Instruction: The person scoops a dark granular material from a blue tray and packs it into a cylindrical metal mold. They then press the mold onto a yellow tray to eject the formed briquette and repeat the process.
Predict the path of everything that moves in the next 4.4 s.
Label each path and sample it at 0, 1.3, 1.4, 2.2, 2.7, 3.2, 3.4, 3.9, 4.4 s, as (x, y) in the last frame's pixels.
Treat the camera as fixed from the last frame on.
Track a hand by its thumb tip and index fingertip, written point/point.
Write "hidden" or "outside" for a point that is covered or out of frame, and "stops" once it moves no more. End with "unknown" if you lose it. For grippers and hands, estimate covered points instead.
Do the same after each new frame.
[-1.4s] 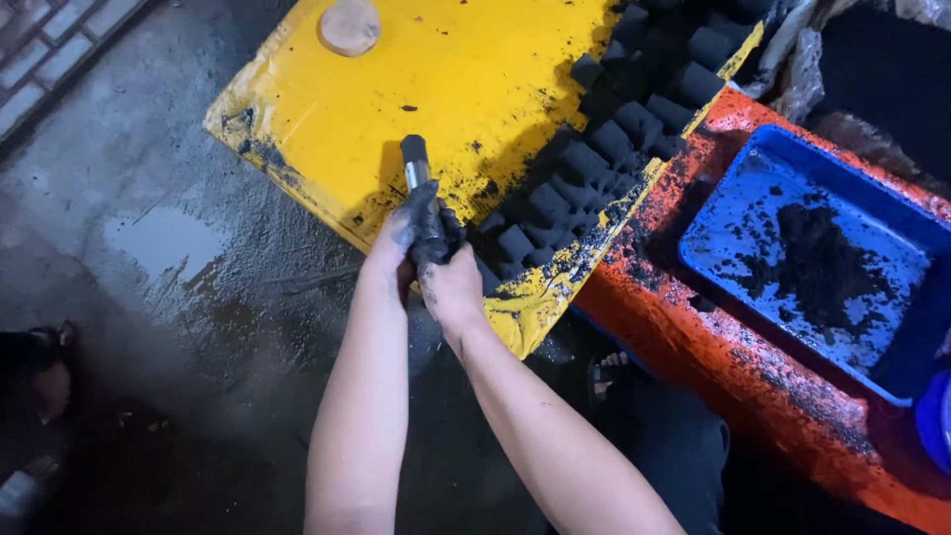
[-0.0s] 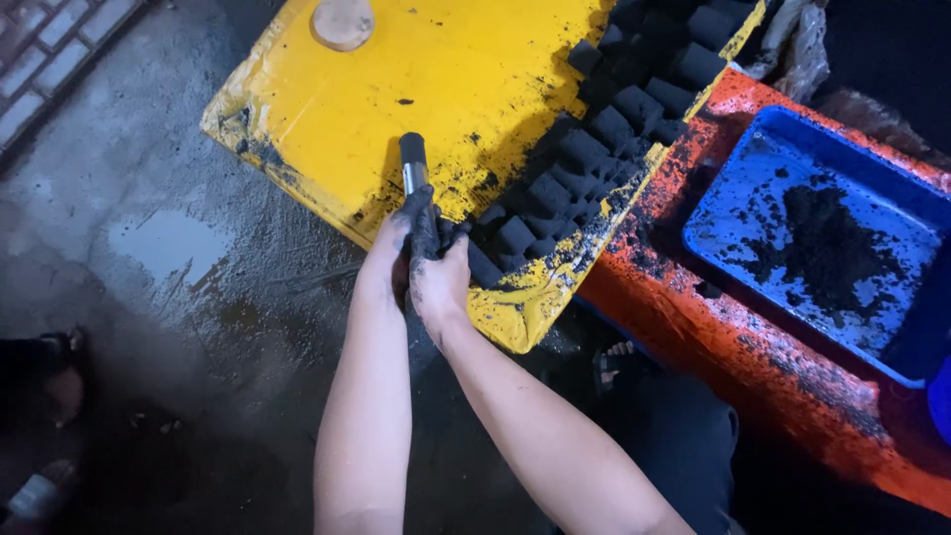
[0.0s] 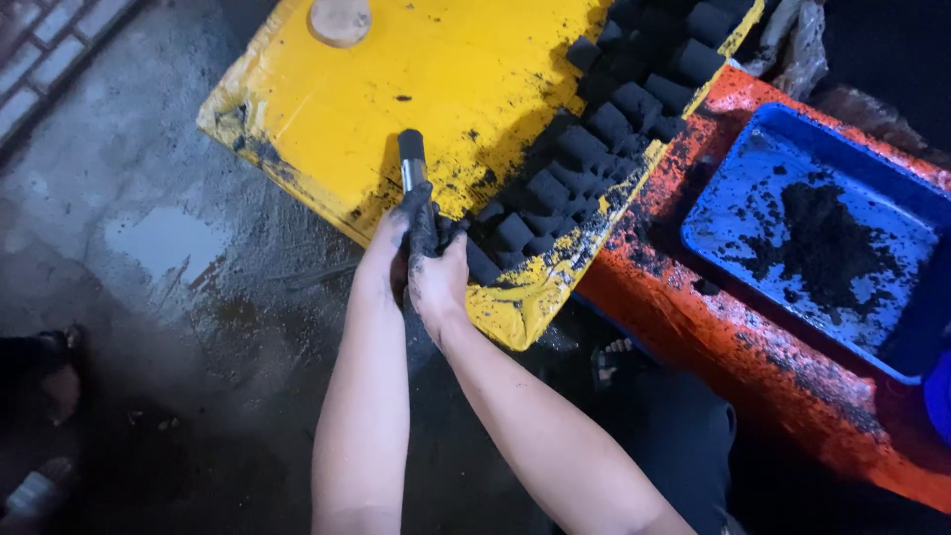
cylindrical metal mold tube: (415, 183) (391, 216) (398, 220) (863, 238) (865, 251) (849, 241) (823, 242) (831, 242) (783, 203)
dark plunger rod: (423, 235) (405, 278) (415, 289) (931, 340) outside outside outside outside outside
black cylindrical briquette: (410, 144) (415, 166) stops
left hand: (429, 212)/(445, 210) (401, 221)/(412, 236) (411, 229)/(421, 246) (887, 238)/(849, 187) (876, 211)/(864, 220) (869, 194)/(846, 209) (838, 195)/(826, 210) (853, 190)/(843, 202) (810, 152)/(812, 141)
right hand: (413, 227)/(433, 236) (390, 274)/(417, 265) (401, 292)/(430, 279) (862, 384)/(896, 378) outside outside outside (938, 443)/outside outside

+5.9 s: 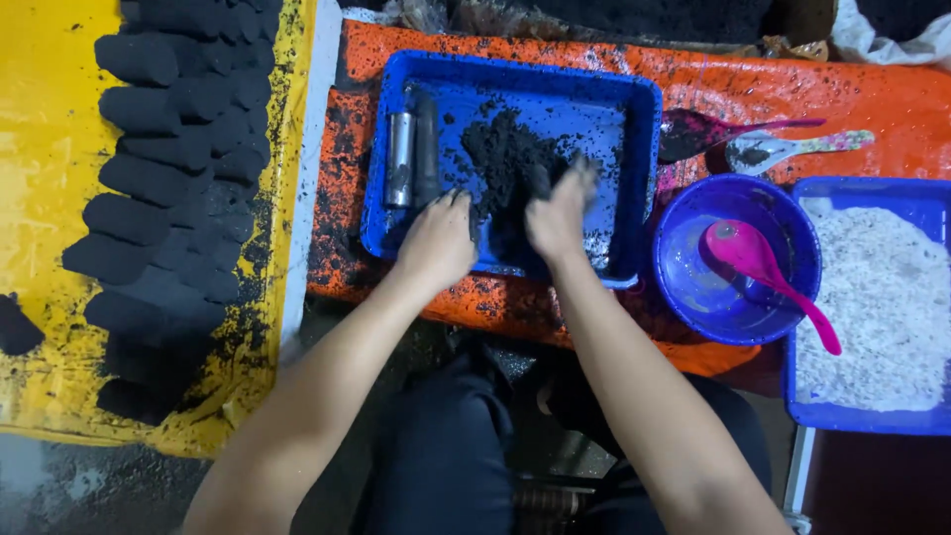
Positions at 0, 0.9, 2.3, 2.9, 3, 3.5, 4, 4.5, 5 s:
heap of dark granular material: (508, 160) (498, 173) (527, 168) (512, 167) (507, 170) (512, 172) (519, 152) (531, 163) (540, 169)
left hand: (461, 239)/(464, 198) (476, 244)/(460, 163) (505, 120)/(474, 108) (454, 235)/(490, 158) (447, 227)/(490, 147) (491, 203)/(497, 120) (505, 120)/(494, 102) (528, 142)/(524, 115) (503, 214)/(521, 126)
right hand: (537, 175)/(580, 158) (487, 196)/(481, 143) (588, 138)/(605, 125) (520, 204)/(503, 142) (539, 199)/(503, 144) (523, 218)/(534, 135) (547, 135)/(569, 109) (560, 147)/(563, 122) (552, 217)/(596, 161)

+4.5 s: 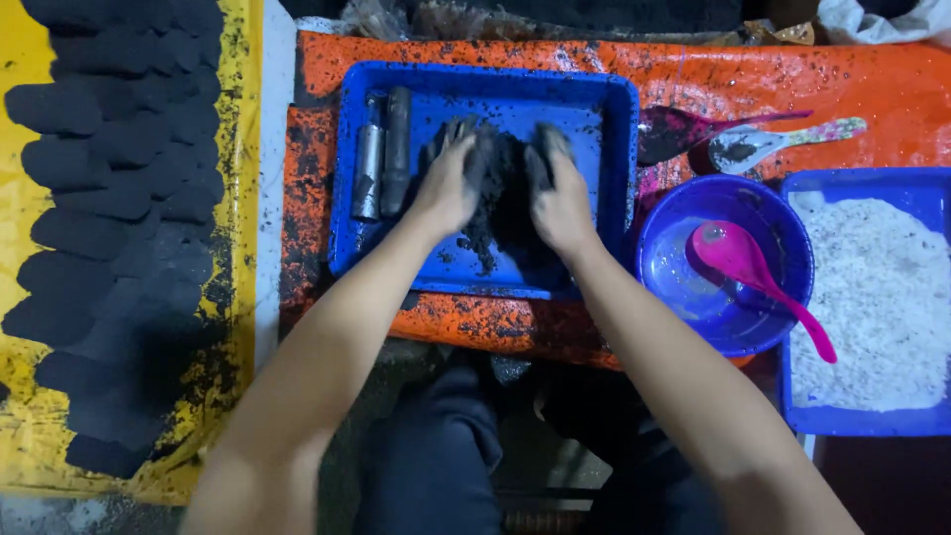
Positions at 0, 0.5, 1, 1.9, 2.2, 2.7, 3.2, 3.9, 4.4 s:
cylindrical metal mold tube: (367, 171) (367, 171) (367, 171) (363, 144) (494, 191) (566, 190) (533, 188) (442, 189) (490, 178)
left hand: (495, 161)/(491, 130) (477, 235)/(487, 143) (358, 203)/(363, 147) (327, 135)/(358, 113) (471, 181)/(473, 173) (545, 180)/(547, 173) (518, 166)/(514, 168) (394, 181)/(395, 190) (433, 201)/(443, 198)
right hand: (532, 162)/(534, 134) (528, 236)/(572, 173) (516, 216)/(533, 173) (531, 236)/(535, 217) (497, 238)/(528, 180) (590, 224)/(594, 189) (547, 210)/(554, 186) (521, 222)/(511, 194) (540, 194)/(554, 174)

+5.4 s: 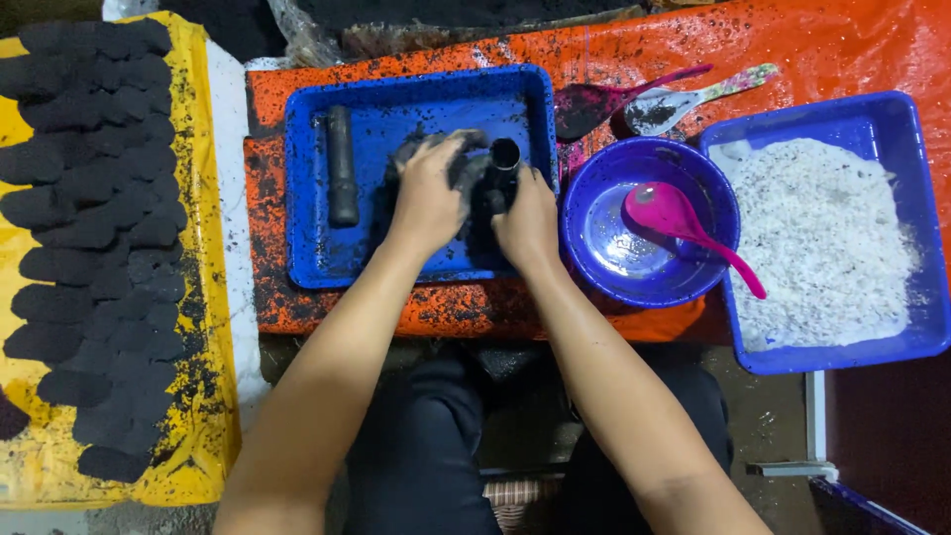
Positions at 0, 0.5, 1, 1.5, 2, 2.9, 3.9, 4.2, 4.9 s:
heap of dark granular material: (453, 178) (426, 174) (422, 175) (425, 178) (430, 178) (420, 174) (422, 209) stops
left hand: (482, 158)/(481, 142) (445, 205)/(428, 171) (411, 189)/(418, 179) (390, 175)/(405, 172) (396, 172)/(411, 165) (440, 202)/(432, 172) (410, 137)/(447, 141) (428, 129)/(453, 136) (448, 132)/(466, 142)
right hand: (494, 194)/(508, 177) (478, 182)/(502, 137) (472, 167)/(495, 135) (469, 170)/(495, 141) (470, 172)/(496, 141) (473, 171)/(496, 141) stops

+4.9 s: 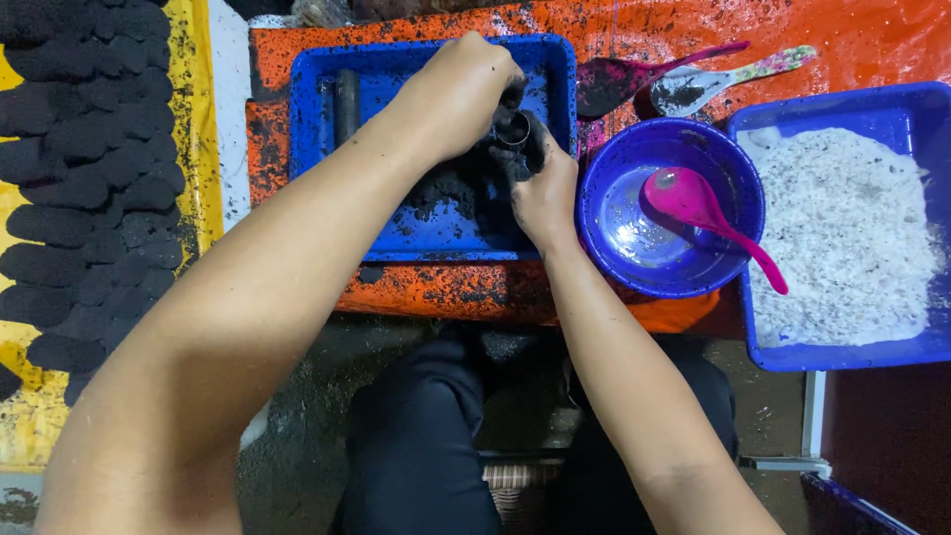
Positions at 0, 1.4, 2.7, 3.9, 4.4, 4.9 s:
left hand: (467, 100)/(487, 112) (488, 106)/(553, 94) (447, 164)/(450, 124) (456, 100)/(487, 111) (483, 93)/(511, 100) (498, 109)/(516, 108)

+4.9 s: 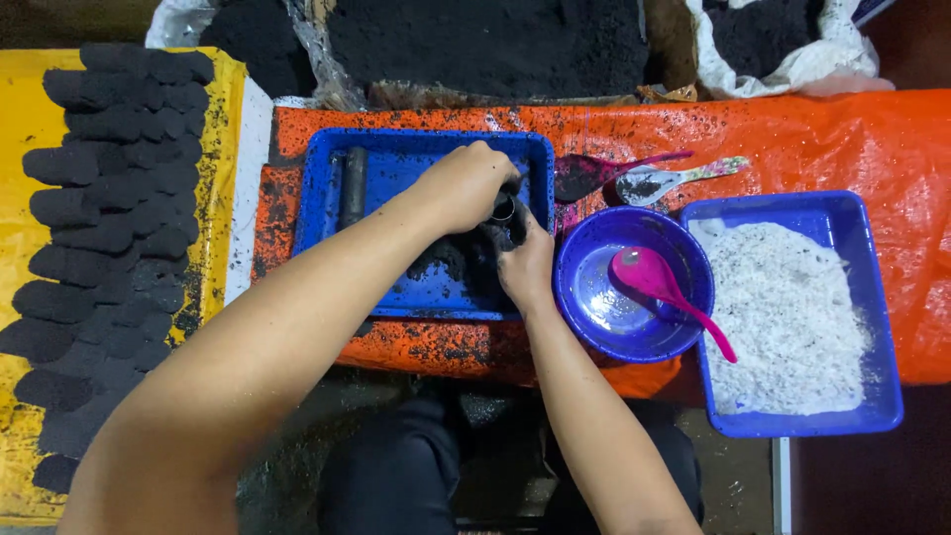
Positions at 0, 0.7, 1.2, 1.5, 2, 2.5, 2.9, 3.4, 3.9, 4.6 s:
heap of dark granular material: (446, 253) (446, 253) (446, 253) (435, 219) (435, 218) (450, 251) (450, 251) (450, 251) (450, 251) (435, 218)
left hand: (491, 193)/(505, 193) (492, 184)/(505, 188) (449, 192)/(464, 172) (429, 266)/(403, 231) (430, 229)/(437, 219) (469, 194)/(487, 185) (474, 195)/(488, 193) (484, 202)/(499, 200) (485, 195)/(494, 196) (444, 267)/(431, 215)

